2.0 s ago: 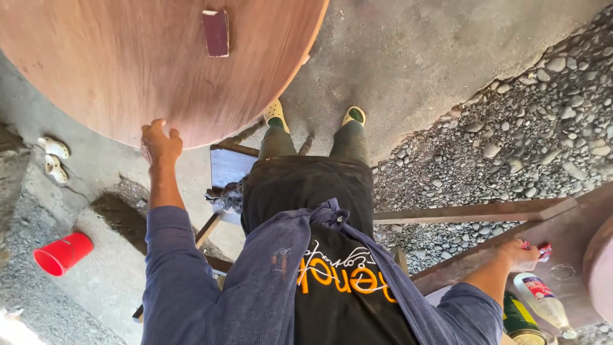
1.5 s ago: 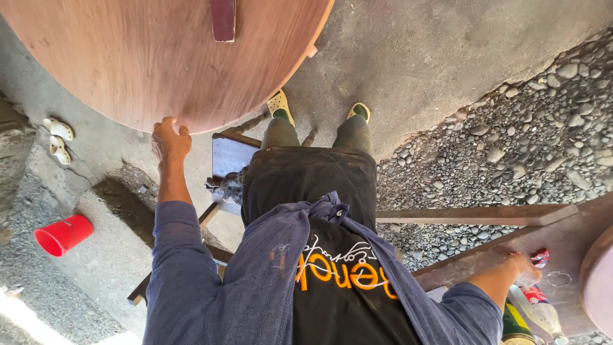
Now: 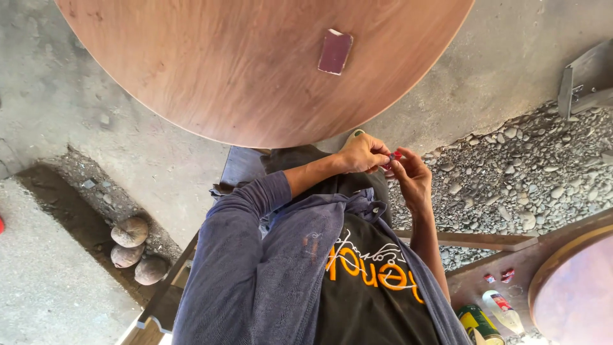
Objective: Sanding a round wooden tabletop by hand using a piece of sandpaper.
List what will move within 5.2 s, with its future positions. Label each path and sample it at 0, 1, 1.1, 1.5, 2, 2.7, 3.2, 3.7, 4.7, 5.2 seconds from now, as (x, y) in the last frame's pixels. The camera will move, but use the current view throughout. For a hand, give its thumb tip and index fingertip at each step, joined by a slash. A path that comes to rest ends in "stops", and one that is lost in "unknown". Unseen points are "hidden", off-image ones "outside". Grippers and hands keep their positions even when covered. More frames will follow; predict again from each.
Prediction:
small red candy packet: (393, 159) (353, 159) (356, 149) (354, 139) (353, 134) (352, 127) (348, 107) (341, 116) (336, 156) (372, 177)
left hand: (388, 158)/(391, 160) (351, 152)/(351, 154) (352, 140)/(358, 145) (353, 135)/(358, 137) (345, 143)/(344, 140) (339, 113)/(341, 120) (332, 110)/(338, 106) (336, 112)/(340, 122) (331, 145)/(327, 151) (345, 158)/(347, 150)
right hand: (394, 163)/(399, 149) (356, 159)/(356, 158) (362, 148)/(361, 146) (358, 141)/(359, 140) (350, 144)/(351, 142) (369, 131)/(369, 133) (358, 116)/(359, 115) (343, 128)/(344, 125) (345, 158)/(342, 147) (366, 189)/(366, 181)

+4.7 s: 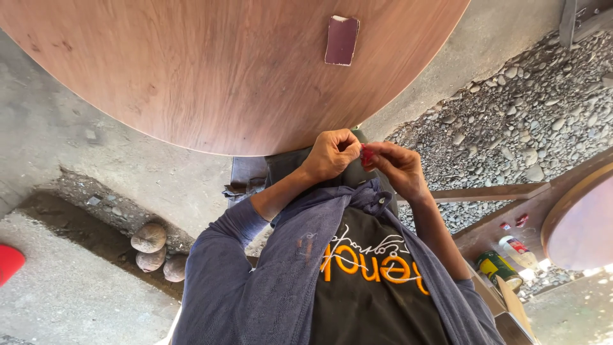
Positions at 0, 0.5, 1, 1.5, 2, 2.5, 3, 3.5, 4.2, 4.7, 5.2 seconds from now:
maroon sandpaper piece: (342, 41) (342, 41) (341, 37) (345, 49) (349, 61) (350, 68) (352, 68) (336, 97) (356, 83) (367, 96) (412, 32)
small red candy packet: (367, 156) (408, 173) outside hidden hidden hidden hidden (466, 179) (422, 241) (524, 273) hidden
left hand: (359, 145)/(356, 151) (375, 155)/(373, 144) (356, 60)/(350, 23) (353, 61)/(352, 31) (362, 87)/(360, 40) (357, 93)/(356, 52) (361, 87)/(358, 48) (347, 117)/(345, 82) (368, 96)/(367, 56) (374, 103)/(369, 74) (422, 44)/(405, 7)
right hand: (376, 156)/(370, 145) (403, 185)/(401, 176) outside outside (571, 336)/(526, 342) outside outside (480, 190)/(482, 184) (426, 245)/(427, 244) (522, 275)/(523, 273) (532, 278)/(519, 275)

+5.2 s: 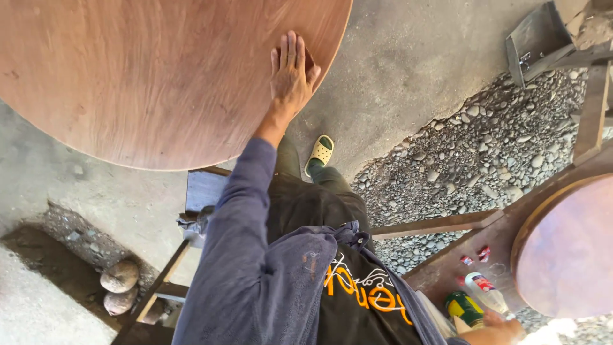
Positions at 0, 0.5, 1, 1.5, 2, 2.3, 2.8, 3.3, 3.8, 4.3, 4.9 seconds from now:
maroon sandpaper piece: (302, 60) (311, 47) hidden hidden hidden (248, 82) hidden hidden hidden hidden hidden
left hand: (317, 72)/(298, 43) (332, 61)/(311, 28) (284, 97)/(267, 70) (271, 78)/(247, 58) outside (259, 77)/(234, 73) outside (218, 69)/(191, 87) (179, 122)/(160, 142) (187, 113)/(166, 133) (248, 22)/(216, 41)
right hand: (503, 328)/(489, 324) (483, 187)/(485, 186) (378, 71)/(385, 66) outside outside outside outside outside outside outside outside

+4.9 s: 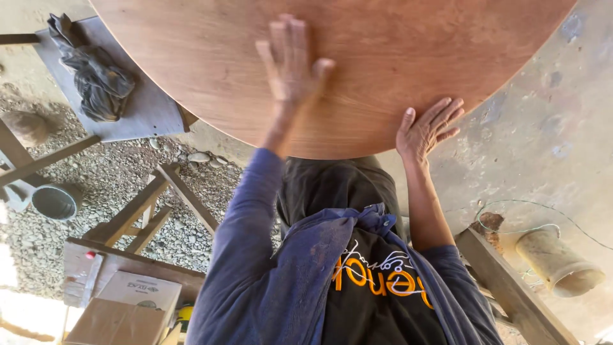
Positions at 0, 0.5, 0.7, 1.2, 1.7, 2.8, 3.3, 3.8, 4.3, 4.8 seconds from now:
left hand: (328, 61)/(297, 24) (323, 65)/(289, 35) (422, 96)/(405, 55) (362, 61)/(327, 26) outside outside outside outside outside outside
right hand: (412, 107)/(452, 100) (454, 86)/(495, 73) (456, 85)/(497, 72) (457, 80)/(500, 70) (464, 72)/(504, 72) (428, 42)/(473, 37) (428, 44)/(472, 39) (427, 48)/(471, 42) (425, 49)/(473, 34) (423, 48)/(472, 30)

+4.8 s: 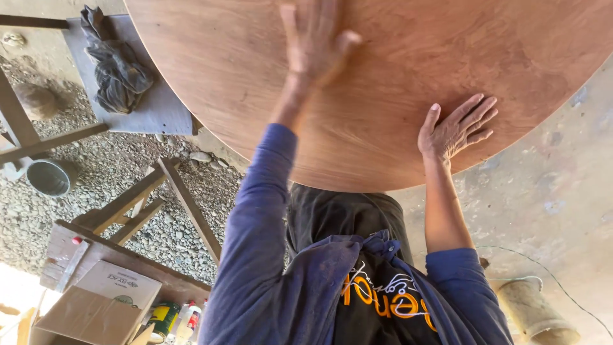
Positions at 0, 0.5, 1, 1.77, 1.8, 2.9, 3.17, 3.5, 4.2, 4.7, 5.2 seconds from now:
maroon sandpaper piece: hidden hidden hidden hidden hidden hidden hidden hidden (362, 112) (296, 66) outside
left hand: (352, 31)/outside (377, 64)/(353, 19) (351, 95)/(325, 57) (262, 99)/(231, 76) (245, 89)/(211, 69) (168, 5)/outside (291, 44)/(257, 10) (316, 60)/(303, 48) (335, 88)/(336, 79) (301, 62)/(289, 49) (214, 4)/outside
right hand: (437, 102)/(484, 94) (437, 100)/(484, 93) (437, 100)/(483, 93) (439, 97)/(486, 92) (439, 97)/(487, 93) (448, 101)/(492, 102) (446, 101)/(489, 103) (435, 106)/(480, 93) (371, 109)/(363, 102) (401, 31)/(414, 11) outside

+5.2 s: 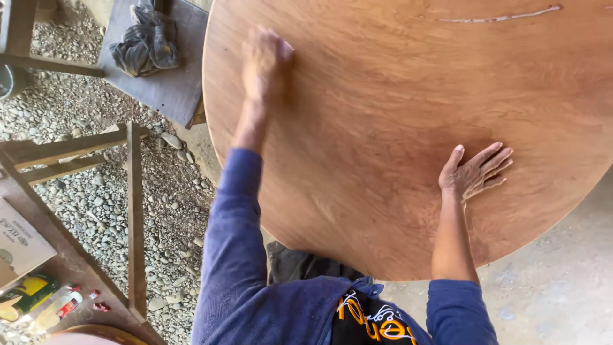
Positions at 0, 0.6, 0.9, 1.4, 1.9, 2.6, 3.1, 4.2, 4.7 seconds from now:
maroon sandpaper piece: (281, 51) (314, 78) (330, 91) (395, 171) (400, 190) (452, 243) (386, 197) (340, 185) (311, 183)
left hand: (284, 59)/(278, 36) (303, 32)/(299, 16) (319, 90)/(317, 69) (387, 166)/(388, 149) (392, 198)/(395, 182) (445, 244)/(445, 224) (378, 200)/(377, 185) (339, 191)/(333, 180) (311, 184)/(310, 175)
right hand: (458, 145)/(501, 143) (460, 145)/(503, 145) (463, 147)/(506, 147) (463, 146)/(507, 144) (488, 191)/(522, 178) (536, 209)/(565, 215) (540, 211)/(557, 215) (548, 208)/(539, 210) (551, 212)/(538, 210)

